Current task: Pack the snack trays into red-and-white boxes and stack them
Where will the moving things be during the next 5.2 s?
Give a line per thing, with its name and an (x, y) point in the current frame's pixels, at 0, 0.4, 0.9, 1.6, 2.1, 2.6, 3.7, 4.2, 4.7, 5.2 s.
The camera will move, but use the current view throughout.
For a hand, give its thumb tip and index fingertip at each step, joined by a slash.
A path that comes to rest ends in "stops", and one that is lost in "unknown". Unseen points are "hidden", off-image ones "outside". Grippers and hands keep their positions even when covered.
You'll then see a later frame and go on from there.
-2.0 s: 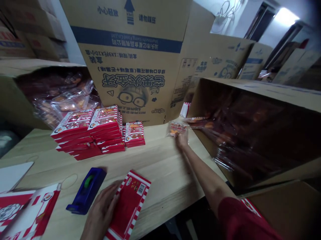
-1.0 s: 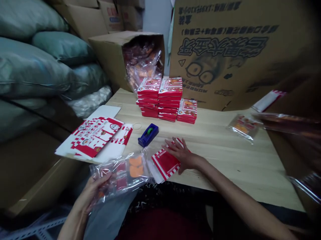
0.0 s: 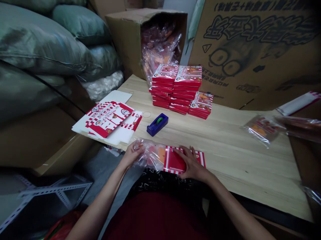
red-and-white snack box: (184, 161) (186, 161) (169, 180) (181, 203) (176, 199) (174, 191) (177, 202) (175, 202) (176, 204) (175, 199)
clear-wrapped snack tray: (152, 156) (159, 156) (162, 168) (183, 190) (177, 188) (175, 180) hidden hidden hidden hidden
left hand: (148, 149)/(145, 143) (159, 149)/(153, 141) (163, 166)/(171, 163) (177, 183)/(182, 176) (171, 183)/(173, 181) (169, 175)/(172, 173) unknown
right hand: (180, 175)/(173, 150) (180, 175)/(175, 149) (164, 186)/(176, 163) (200, 188)/(192, 175) (186, 190)/(183, 182) (194, 183)/(186, 176) (192, 181)/(191, 176) (192, 184)/(184, 176) (189, 184)/(183, 180) (183, 179)/(178, 172)

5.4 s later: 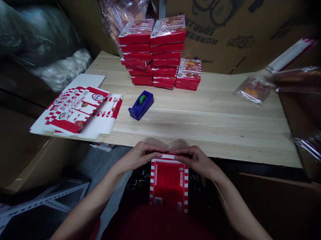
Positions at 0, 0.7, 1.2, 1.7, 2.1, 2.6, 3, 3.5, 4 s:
red-and-white snack box: (169, 184) (169, 184) (170, 185) (173, 182) (175, 180) (176, 189) (172, 183) (187, 179) (173, 175)
left hand: (162, 155)/(169, 151) (162, 158)/(170, 156) (163, 160)/(169, 158) (171, 159)/(167, 162) (172, 159)/(175, 161) (166, 169)/(171, 158) (165, 165)/(171, 160) (136, 105)/(133, 110) (133, 108)/(131, 115)
right hand: (174, 157)/(169, 152) (177, 157)/(169, 154) (178, 162)/(170, 158) (178, 160)/(170, 156) (181, 166)/(173, 152) (189, 170)/(178, 160) (177, 166)/(170, 160) (202, 161)/(194, 151) (188, 156)/(182, 148)

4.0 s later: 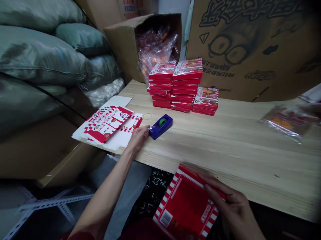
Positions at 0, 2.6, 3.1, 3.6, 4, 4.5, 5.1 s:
red-and-white snack box: (188, 203) (210, 94) (208, 91) stops
red-and-white snack box: (109, 124) hidden hidden (196, 155) (197, 191) (192, 179) (194, 201)
right hand: (205, 186)/(198, 176) (218, 110)/(210, 101) (213, 103)/(207, 96) (206, 151)/(195, 146) (198, 190)/(193, 174) unknown

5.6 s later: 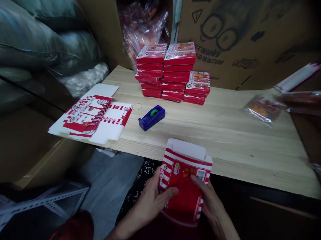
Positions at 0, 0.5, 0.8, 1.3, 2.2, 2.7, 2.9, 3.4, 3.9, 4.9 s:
red-and-white snack box: (184, 185) (183, 186) (179, 188) (176, 179) (177, 189) (177, 189) (178, 189) (180, 192) (180, 188) (181, 195)
left hand: (175, 187)/(173, 167) (176, 183)/(182, 177) (170, 178)/(174, 171) (162, 159)/(161, 147) (163, 159)/(163, 165) (168, 155)/(171, 146) (167, 156)/(171, 152) (173, 167)/(179, 161) (173, 159)/(178, 159) (172, 175)/(183, 164)
right hand: (190, 175)/(187, 167) (185, 174)/(185, 166) (204, 192)/(192, 171) (193, 177)/(188, 162) (196, 164)/(196, 170) (192, 160)/(189, 149) (191, 160)/(190, 158) (191, 169)/(186, 164) (188, 161)/(184, 161) (193, 178)/(184, 165)

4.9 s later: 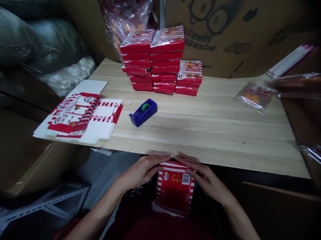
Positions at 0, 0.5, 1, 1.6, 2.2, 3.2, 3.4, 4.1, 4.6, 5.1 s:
red-and-white snack box: (175, 189) (174, 189) (175, 184) (180, 177) (185, 152) (171, 144) (168, 133) (175, 128) (167, 122) (167, 134)
clear-wrapped snack tray: (256, 95) (256, 95) (256, 95) (256, 95) (256, 95) (256, 95) (256, 95) (246, 99) (174, 145) (106, 158)
right hand: (186, 170)/(177, 159) (184, 167)/(177, 162) (185, 166)/(180, 163) (206, 160)/(203, 153) (200, 163)/(195, 159) (198, 131)/(196, 128) (225, 107)/(229, 102) (279, 108)/(272, 107) (216, 136)/(215, 136) (171, 148)/(153, 125)

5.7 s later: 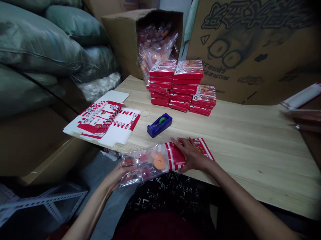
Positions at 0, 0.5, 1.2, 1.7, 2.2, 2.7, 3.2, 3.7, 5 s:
red-and-white snack box: (189, 154) (188, 154) (188, 157) (189, 158) (186, 159) (181, 159) (186, 185) (184, 199) (184, 202)
clear-wrapped snack tray: (143, 165) (141, 161) (147, 154) (150, 156) (158, 157) (163, 154) (181, 163) (186, 187) (185, 185)
left hand: (139, 166)/(139, 162) (132, 157)/(131, 155) (139, 151)/(139, 147) (146, 156)/(145, 155) (161, 155)/(159, 150) (162, 150)/(165, 148) (174, 174)/(175, 159) (173, 176)/(176, 174) (173, 180)/(175, 175)
right hand: (178, 171)/(171, 139) (180, 172)/(172, 139) (178, 174)/(170, 143) (176, 174)/(172, 142) (175, 174)/(171, 143) (170, 173)/(177, 141) (187, 192)/(223, 166) unknown

